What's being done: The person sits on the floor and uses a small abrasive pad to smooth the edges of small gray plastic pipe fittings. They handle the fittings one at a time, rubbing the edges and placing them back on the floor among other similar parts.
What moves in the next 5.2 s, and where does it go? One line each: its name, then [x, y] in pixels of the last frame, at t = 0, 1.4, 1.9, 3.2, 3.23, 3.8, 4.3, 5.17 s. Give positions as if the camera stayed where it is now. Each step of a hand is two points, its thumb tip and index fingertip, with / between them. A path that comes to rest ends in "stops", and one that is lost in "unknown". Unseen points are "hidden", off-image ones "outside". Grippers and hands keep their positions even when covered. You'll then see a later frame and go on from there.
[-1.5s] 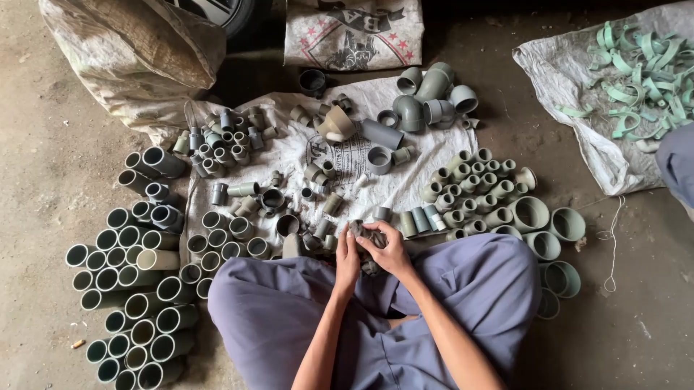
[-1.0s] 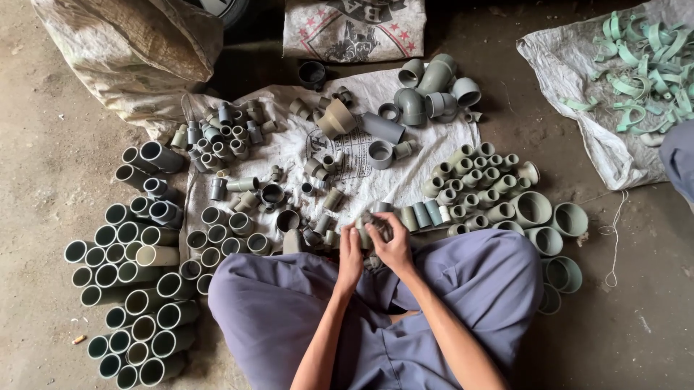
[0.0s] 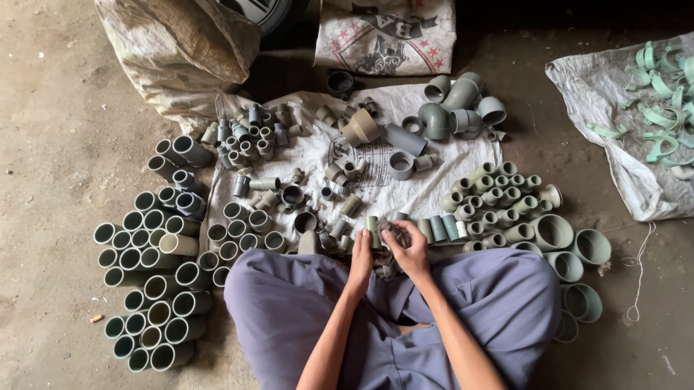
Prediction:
gray-green plastic pipe coupling: [373, 232] [381, 229] [387, 229] [377, 229] [378, 229] [369, 232] [361, 231] [386, 245]
gray abrasive cloth pad: [396, 235] [401, 232] [410, 229] [403, 230] [403, 230] [395, 234] [414, 227] [412, 225]
left hand: [368, 228]/[366, 228] [385, 237]/[380, 227] [381, 234]/[384, 218] [373, 232]/[375, 225] [372, 232]/[375, 224] [361, 231]/[356, 218] [352, 226]/[357, 216] [387, 275]/[370, 234]
right hand: [382, 232]/[389, 224] [392, 226]/[397, 220] [402, 220]/[407, 215] [395, 223]/[401, 217] [394, 223]/[400, 217] [385, 227]/[391, 219] [409, 216]/[413, 212] [404, 217]/[410, 212]

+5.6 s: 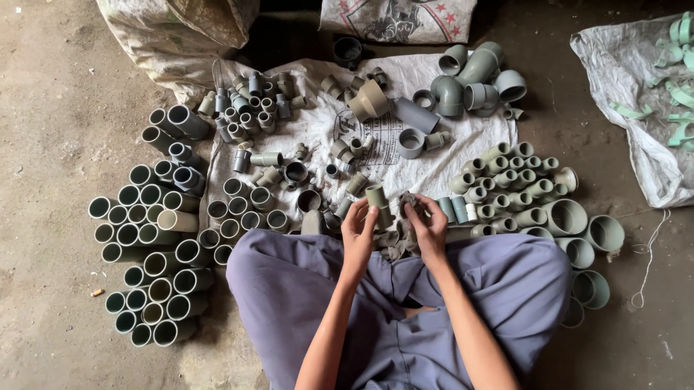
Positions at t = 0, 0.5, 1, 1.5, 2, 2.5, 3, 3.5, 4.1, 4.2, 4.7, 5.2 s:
gray-green plastic pipe coupling: [380, 207] [390, 224] [391, 216] [388, 224] [380, 213] [386, 213] [364, 208] [357, 207] [364, 208] stops
gray abrasive cloth pad: [410, 211] [404, 219] [415, 216] [409, 224] [403, 231] [406, 224] [414, 222] [398, 228] [392, 227] stops
left hand: [374, 207]/[375, 198] [378, 213]/[387, 205] [377, 215]/[387, 201] [377, 216]/[389, 208] [377, 214]/[380, 210] [384, 218]/[384, 209] [356, 209]/[365, 207] [346, 210]/[364, 197] [361, 209]/[363, 201] [361, 210]/[366, 200] [363, 212]/[368, 202] [365, 213]/[367, 208]
right hand: [408, 204]/[412, 197] [397, 212]/[401, 204] [408, 207]/[413, 200] [394, 222]/[392, 211] [393, 232]/[398, 218] [396, 216]/[403, 210] [425, 202]/[417, 195] [390, 227]/[396, 217] [383, 223]/[391, 220] [380, 224]/[386, 222] stops

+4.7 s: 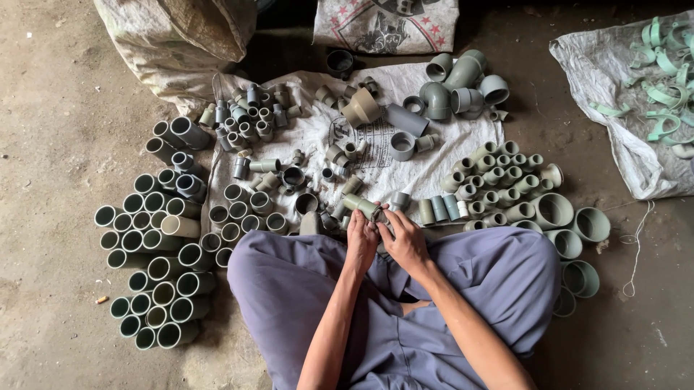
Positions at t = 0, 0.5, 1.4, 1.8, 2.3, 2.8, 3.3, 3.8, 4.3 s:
gray abrasive cloth pad: [383, 222] [386, 224] [389, 229] [385, 228] [387, 229] [393, 228] stops
left hand: [361, 208]/[365, 200] [362, 211]/[364, 207] [366, 207]/[367, 213] [361, 207]/[365, 214] [363, 211]/[370, 207] [367, 208]/[372, 202] [374, 214]/[378, 206] [370, 206]/[379, 198] [376, 207]/[382, 200]
right hand: [378, 223]/[382, 211] [379, 222]/[385, 212] [384, 220]/[383, 214] [382, 225]/[384, 211] [380, 224]/[383, 215] [384, 225]/[388, 213] [390, 225]/[394, 220] [383, 220]/[383, 214] [387, 220]/[390, 223]

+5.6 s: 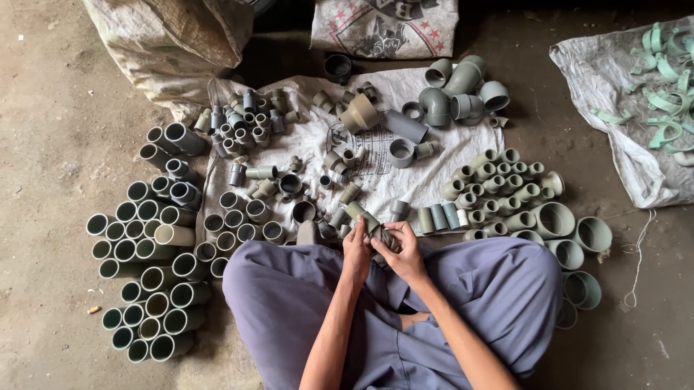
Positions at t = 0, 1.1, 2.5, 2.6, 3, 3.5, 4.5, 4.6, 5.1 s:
left hand: [362, 220]/[370, 226] [376, 215]/[380, 210] [364, 221]/[365, 229] [360, 220]/[363, 228] [367, 215]/[368, 213] [374, 222]/[368, 206] [375, 218]/[365, 228] [370, 221]/[365, 208] [377, 216]/[371, 206]
right hand: [372, 241]/[385, 227] [386, 234]/[390, 233] [375, 235]/[378, 233] [376, 233]/[380, 226] stops

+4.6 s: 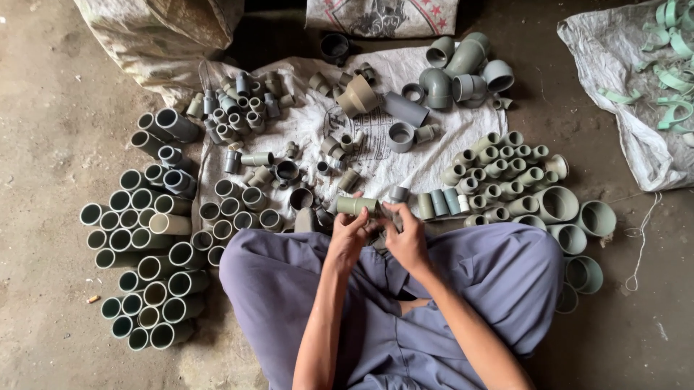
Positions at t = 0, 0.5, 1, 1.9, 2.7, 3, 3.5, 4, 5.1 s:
gray-green plastic pipe coupling: [358, 206] [366, 204] [361, 207] [361, 208] [355, 204] [303, 198] [367, 203] [375, 207] [387, 210]
gray abrasive cloth pad: [382, 225] [386, 225] [391, 223] [385, 228] [373, 232] [372, 221] [395, 224] [398, 216] [409, 213]
left hand: [367, 208]/[362, 195] [374, 203]/[368, 192] [371, 210]/[362, 191] [378, 208]/[368, 205] [362, 200]/[359, 201] [305, 196]/[305, 196] [357, 202]/[371, 201] [369, 207]/[380, 201] [379, 210]/[384, 197]
right hand: [378, 217]/[384, 209] [379, 220]/[390, 217] [378, 218]/[384, 212] [382, 221]/[386, 212] [370, 227]/[375, 220] [379, 231]/[387, 221] [404, 214]/[403, 194] [385, 213]/[394, 206] [405, 201]/[402, 191]

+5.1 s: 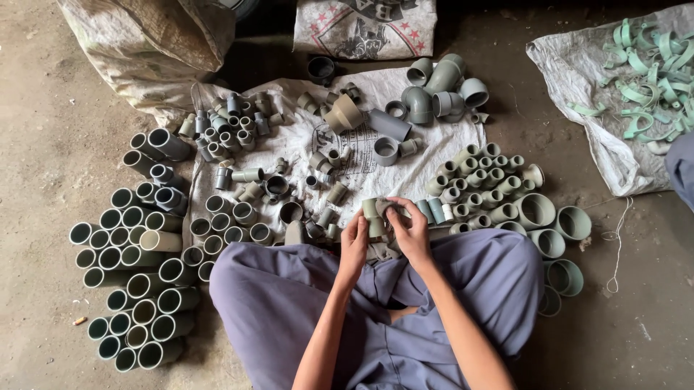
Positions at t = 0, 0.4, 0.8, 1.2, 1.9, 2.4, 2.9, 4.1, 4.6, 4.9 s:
gray-green plastic pipe coupling: [373, 218] [369, 215] [372, 214] [368, 218] [364, 216] [367, 217] [369, 221] [374, 215] [382, 221] [360, 207]
left hand: [366, 217]/[370, 206] [364, 219]/[361, 203] [362, 220]/[369, 208] [358, 219]/[375, 212] [351, 222]/[360, 208] [363, 219]/[363, 209] [357, 223]/[368, 211] [367, 219]/[373, 203] [376, 226]/[383, 212] [358, 217]/[354, 202]
right hand: [389, 208]/[386, 199] [376, 213]/[378, 206] [379, 211]/[380, 206] [385, 213]/[386, 207] [375, 214]/[376, 205] [379, 207]/[383, 198] [388, 203]/[390, 197] [393, 204]/[393, 197] [389, 206]/[396, 199] [385, 217]/[390, 209]

